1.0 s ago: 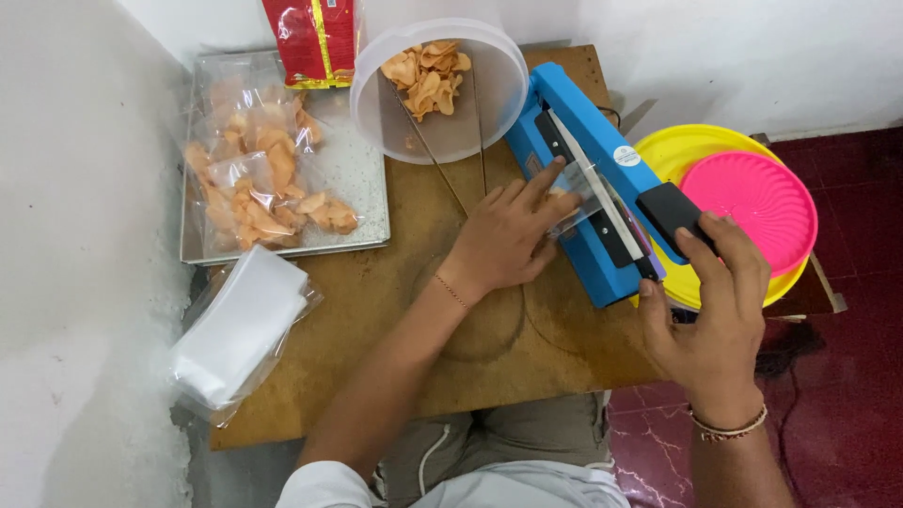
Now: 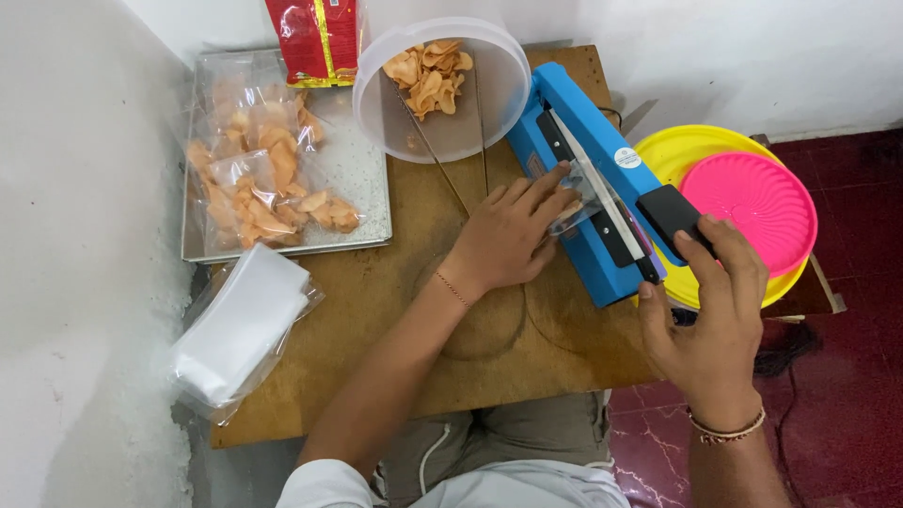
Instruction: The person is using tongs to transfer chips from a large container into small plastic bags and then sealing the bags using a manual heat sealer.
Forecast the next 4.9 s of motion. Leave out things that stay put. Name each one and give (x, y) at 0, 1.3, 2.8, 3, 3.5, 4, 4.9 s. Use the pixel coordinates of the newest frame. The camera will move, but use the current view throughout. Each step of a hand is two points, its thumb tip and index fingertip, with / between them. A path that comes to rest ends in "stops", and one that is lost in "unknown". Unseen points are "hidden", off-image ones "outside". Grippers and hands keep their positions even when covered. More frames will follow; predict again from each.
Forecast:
blue heat sealer lever with black grip: (622, 165) (610, 175) stops
left hand: (554, 238)/(573, 195) (546, 234)/(568, 199) (542, 230)/(565, 197) (537, 228)/(564, 195) (540, 227)/(565, 195) (536, 230)/(566, 187) (549, 246)/(544, 192)
right hand: (651, 280)/(681, 239) (634, 298)/(662, 256) (626, 298)/(658, 262) (626, 296)/(660, 263) (621, 290)/(660, 262) (617, 281)/(654, 261) (600, 280)/(656, 267)

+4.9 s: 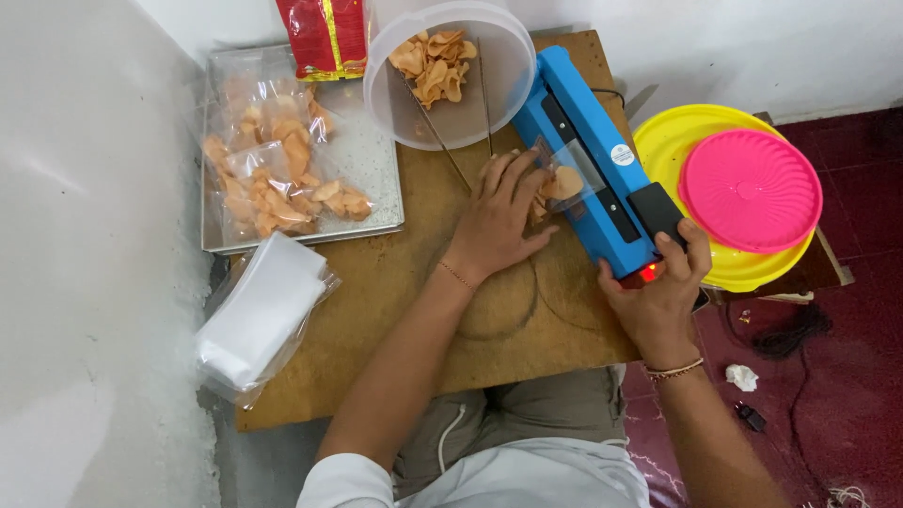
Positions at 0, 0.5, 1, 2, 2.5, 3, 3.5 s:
small clear plastic bag of chips: (562, 183) (561, 184) (561, 184) (557, 180) (557, 177) (554, 174) (544, 166)
blue heat sealer lever with black grip: (614, 157) (614, 157) (616, 157) (640, 128) stops
left hand: (555, 227)/(549, 173) (550, 226)/(537, 195) (550, 231)/(532, 208) (546, 205)/(539, 185) (549, 196)/(536, 181) (546, 186)/(534, 173) (528, 174)/(522, 170)
right hand: (606, 258)/(661, 240) (606, 258)/(662, 240) (606, 258)/(661, 240) (607, 285)/(712, 240) (612, 285)/(687, 238) (610, 283)/(679, 236) (611, 283)/(677, 237)

